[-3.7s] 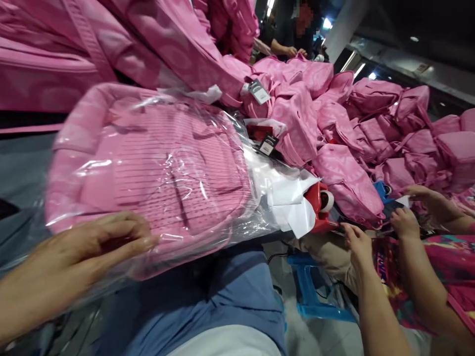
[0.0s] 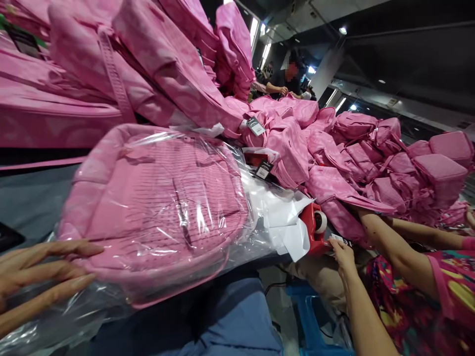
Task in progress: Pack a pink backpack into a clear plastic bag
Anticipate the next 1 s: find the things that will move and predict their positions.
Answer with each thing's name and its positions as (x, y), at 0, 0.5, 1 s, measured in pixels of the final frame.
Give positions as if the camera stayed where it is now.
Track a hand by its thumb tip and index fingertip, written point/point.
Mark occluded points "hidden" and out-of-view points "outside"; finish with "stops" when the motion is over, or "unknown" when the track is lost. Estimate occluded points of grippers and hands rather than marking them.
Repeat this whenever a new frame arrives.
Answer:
right hand: (330, 236)/(331, 241) (328, 234)/(331, 241) (297, 257)/(297, 275)

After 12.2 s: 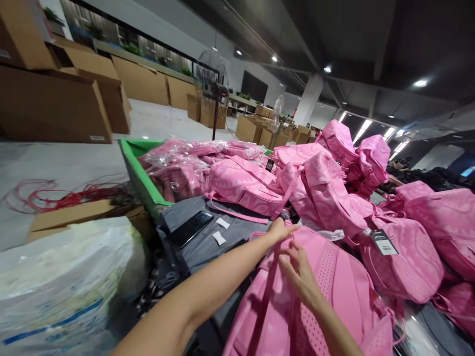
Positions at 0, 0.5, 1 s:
pink patterned backpack: (312, 302) (308, 293) (309, 289)
right hand: (277, 257)/(280, 248) (281, 235)/(280, 232) (285, 243)/(287, 252)

